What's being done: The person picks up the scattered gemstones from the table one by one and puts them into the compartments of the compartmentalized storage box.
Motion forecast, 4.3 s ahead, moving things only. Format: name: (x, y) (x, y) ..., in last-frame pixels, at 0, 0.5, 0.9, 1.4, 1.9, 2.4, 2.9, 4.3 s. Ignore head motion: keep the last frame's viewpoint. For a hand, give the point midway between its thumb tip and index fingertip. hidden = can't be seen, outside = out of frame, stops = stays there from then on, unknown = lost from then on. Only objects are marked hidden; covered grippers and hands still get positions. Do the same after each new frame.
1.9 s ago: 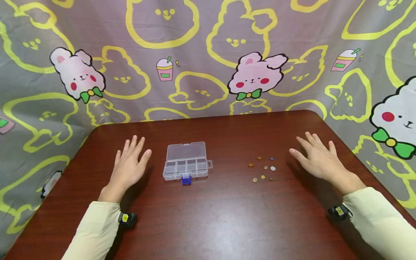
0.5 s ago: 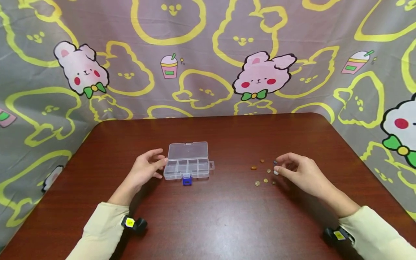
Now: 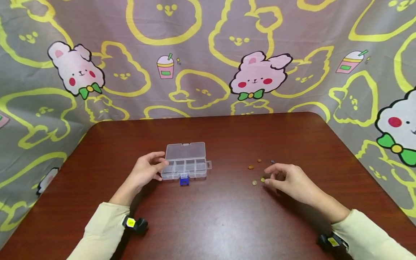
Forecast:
right hand: (265, 179) (261, 183) (261, 182) (262, 182) (263, 183) (262, 180) (250, 174) (216, 166)

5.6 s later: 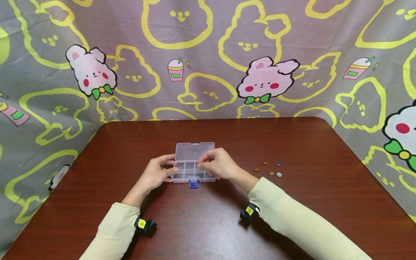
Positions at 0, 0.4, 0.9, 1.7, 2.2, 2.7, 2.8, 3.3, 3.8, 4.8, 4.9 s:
right hand: (197, 167) (190, 166) (181, 166) (177, 165) (185, 166) (205, 171) (212, 172) (240, 182) (259, 189) (264, 188) (264, 188)

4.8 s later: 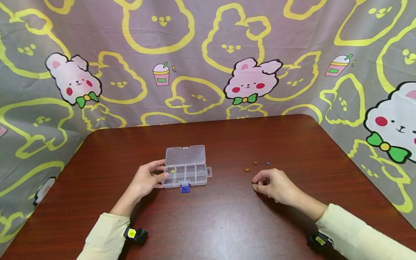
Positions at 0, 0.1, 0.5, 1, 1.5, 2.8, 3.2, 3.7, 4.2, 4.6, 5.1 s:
beige gemstone: (254, 183) (253, 184) (253, 185) (252, 186) (244, 183) (212, 169) (204, 166) (195, 165) (185, 165) (179, 166) (177, 166)
right hand: (254, 187) (254, 187) (255, 188) (254, 189) (245, 185) (212, 171) (203, 168) (194, 167) (185, 167) (179, 167) (177, 167)

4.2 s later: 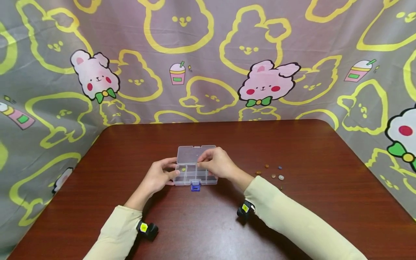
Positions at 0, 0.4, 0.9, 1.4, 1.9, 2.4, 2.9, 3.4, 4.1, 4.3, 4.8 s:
beige gemstone: (198, 164) (192, 164) (189, 164) (190, 167) (190, 170) stops
right hand: (197, 166) (191, 166) (189, 166) (196, 166) (212, 169) (229, 176) (249, 182) (267, 184) (282, 185) (281, 187) (281, 189)

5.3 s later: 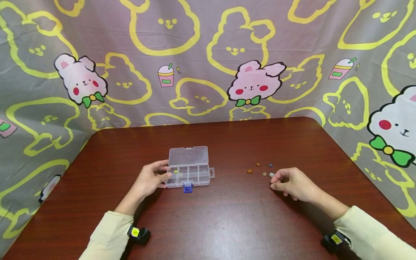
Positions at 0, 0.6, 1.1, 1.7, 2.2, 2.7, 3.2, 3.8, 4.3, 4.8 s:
small dark olive gemstone: (271, 184) (268, 183) (256, 180) (240, 173) (229, 170) (217, 167) (206, 165) (195, 165) (193, 168) (191, 170)
right hand: (272, 186) (270, 185) (257, 182) (242, 177) (230, 173) (218, 170) (206, 168) (195, 167) (192, 167) (197, 168)

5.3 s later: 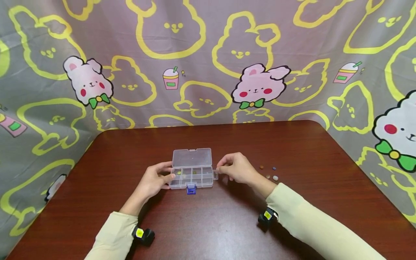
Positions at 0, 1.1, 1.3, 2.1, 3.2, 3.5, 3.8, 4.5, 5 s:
white gemstone: (275, 178) (275, 178) (275, 178) (275, 178) (276, 178) (276, 178) (274, 177) (261, 176) (248, 173)
right hand: (217, 171) (265, 180) (269, 180) (275, 179) (276, 180) (275, 179) (273, 178) (261, 178) (246, 176)

